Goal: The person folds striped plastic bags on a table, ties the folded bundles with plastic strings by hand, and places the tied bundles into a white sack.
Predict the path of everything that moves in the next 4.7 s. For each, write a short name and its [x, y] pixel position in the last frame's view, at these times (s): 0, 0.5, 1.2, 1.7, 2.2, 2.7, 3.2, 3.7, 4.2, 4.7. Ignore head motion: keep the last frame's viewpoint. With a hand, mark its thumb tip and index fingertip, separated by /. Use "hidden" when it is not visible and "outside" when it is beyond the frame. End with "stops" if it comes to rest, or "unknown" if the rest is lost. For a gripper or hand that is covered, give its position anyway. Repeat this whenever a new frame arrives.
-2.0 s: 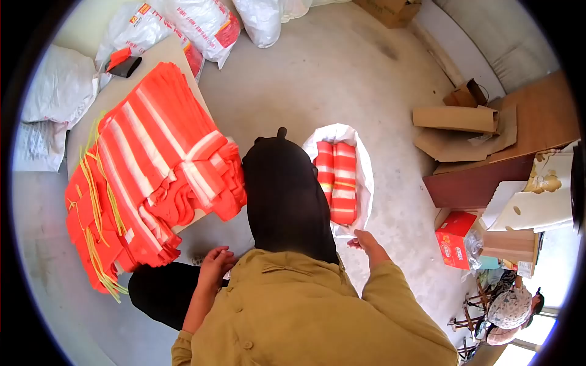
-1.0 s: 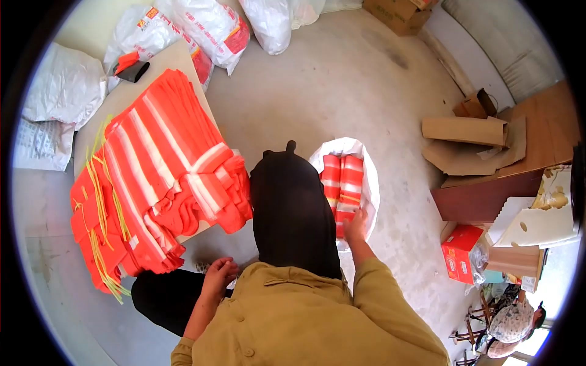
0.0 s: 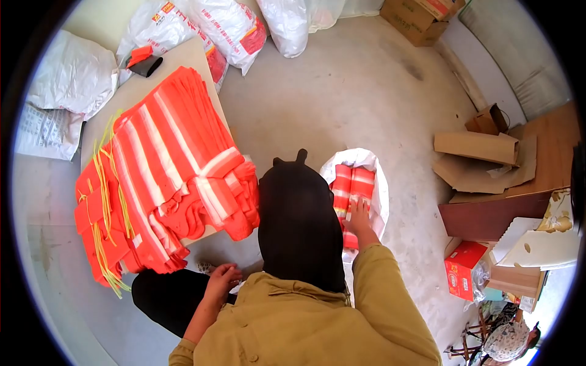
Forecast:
left hand: [232, 267]/[235, 265] [232, 268]/[236, 266] [197, 276]/[202, 269] [129, 285]/[130, 289] [129, 282]/[131, 286] [128, 285]/[130, 290] [130, 281]/[133, 285] [132, 290]/[134, 291] stops
right hand: [343, 219]/[352, 200] [347, 243]/[352, 224] [315, 164]/[315, 156] [255, 174]/[259, 162] [255, 170]/[260, 159] [262, 171]/[267, 160] [229, 182]/[229, 177] outside unknown

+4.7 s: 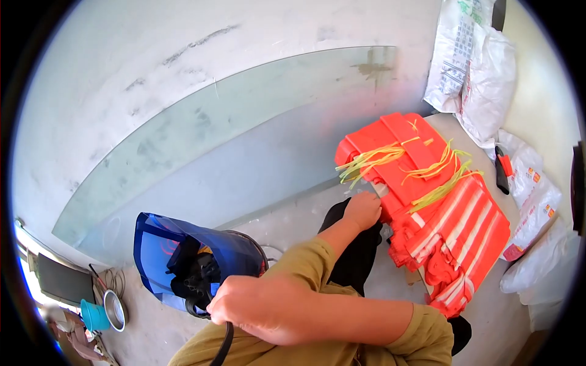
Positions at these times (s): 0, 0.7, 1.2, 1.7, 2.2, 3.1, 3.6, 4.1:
left hand: [378, 208]/[373, 209] [381, 207]/[376, 208] [385, 211]/[380, 211] [391, 211]/[384, 209] [402, 219]/[400, 215] [442, 208]/[440, 209] [443, 215]/[441, 205] [438, 230]/[442, 220]
right hand: [231, 318]/[218, 315] outside/[196, 357] outside/[214, 364] [416, 283]/[415, 259] [464, 322]/[469, 320] [465, 339]/[466, 338] [465, 336]/[467, 335] [466, 332]/[468, 331]

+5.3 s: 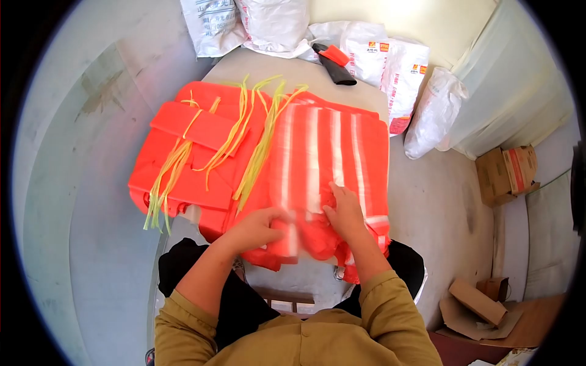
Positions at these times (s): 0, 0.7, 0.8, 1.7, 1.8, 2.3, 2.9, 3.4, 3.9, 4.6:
left hand: [282, 234]/[289, 224] [270, 235]/[276, 228] [268, 230]/[274, 225] [304, 195]/[305, 191] [300, 195]/[301, 184] [300, 203]/[305, 195] [307, 214]/[303, 211] [309, 213]/[300, 212] [309, 209]/[304, 211] [308, 221]/[306, 218]
right hand: [327, 205]/[331, 188] [328, 207]/[331, 199] [327, 204]/[330, 198] [309, 241]/[311, 238] [309, 242]/[311, 238] [313, 231]/[314, 228] [350, 233]/[355, 223] [369, 229]/[371, 219] [361, 230]/[370, 210] [352, 267]/[344, 259]

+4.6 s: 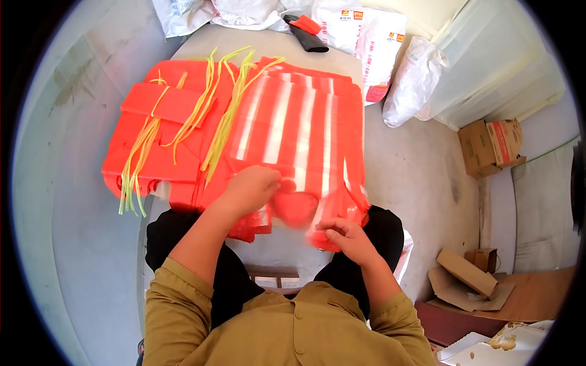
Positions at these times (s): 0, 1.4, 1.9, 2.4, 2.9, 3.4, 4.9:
bunch of red and white striped plastic bags: [288, 143] [288, 132] [287, 132] [286, 130] [288, 141] [279, 151] [285, 165]
left hand: [276, 185]/[275, 183] [279, 186]/[284, 181] [280, 167]/[276, 166] [267, 173]/[274, 164] [257, 187]/[256, 177] [247, 177]/[240, 175] [239, 189]/[240, 180]
right hand: [328, 233]/[320, 226] [287, 169]/[285, 167] [291, 188]/[284, 176] [296, 180]/[289, 168] [307, 189]/[302, 183] [302, 173]/[305, 174] [333, 189]/[328, 179]

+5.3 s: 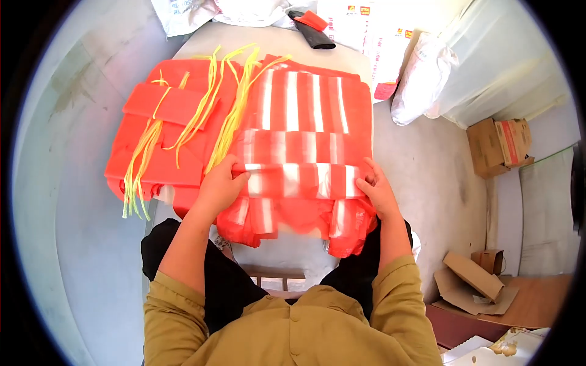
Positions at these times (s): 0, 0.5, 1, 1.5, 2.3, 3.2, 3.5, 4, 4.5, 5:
left hand: [247, 175]/[239, 168] [230, 184]/[227, 186] [232, 193]/[230, 189] [239, 190]/[236, 191] [235, 179]/[232, 182] [232, 177]/[229, 181] [233, 178]/[229, 182] [237, 178]/[231, 183] [263, 196]/[269, 172] [258, 187]/[267, 168]
right hand: [358, 181]/[364, 162] [363, 190]/[368, 175] [364, 188]/[365, 179] [363, 187]/[365, 174] [354, 196]/[358, 176] [362, 193]/[364, 178] [359, 188]/[363, 176] [356, 193]/[360, 177] [328, 202]/[322, 185] [324, 188]/[315, 169]

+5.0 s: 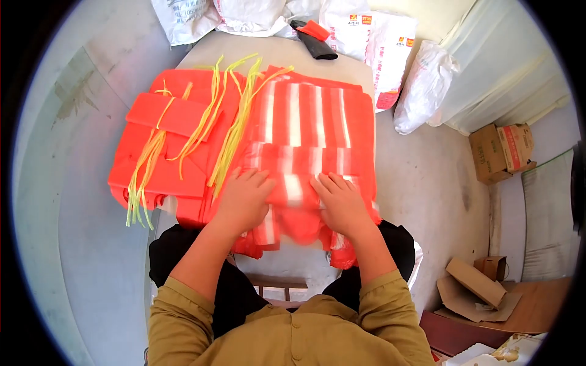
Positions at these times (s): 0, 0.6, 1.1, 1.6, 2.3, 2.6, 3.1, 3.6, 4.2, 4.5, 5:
bunch of red and white striped plastic bags: [297, 180] [299, 179] [299, 176] [316, 182] [304, 184] [304, 181] [299, 184] [299, 180] [298, 183] [299, 187] [295, 192]
left hand: [261, 200]/[270, 181] [275, 202]/[283, 174] [274, 183]/[284, 164] [283, 203]/[284, 189] [286, 210]/[287, 172] [288, 207]/[289, 167] [275, 193]/[285, 170] [290, 215]/[304, 196] [296, 237]/[311, 211] [288, 237]/[307, 212] [288, 242]/[305, 218]
right hand: [326, 201]/[316, 182] [317, 201]/[309, 177] [313, 190]/[305, 170] [373, 164]/[384, 143] [311, 209]/[302, 198] [306, 212]/[295, 203] [298, 204]/[294, 190] [304, 199]/[310, 198] [299, 208]/[296, 178] [318, 180]/[321, 154] [324, 202]/[308, 185]

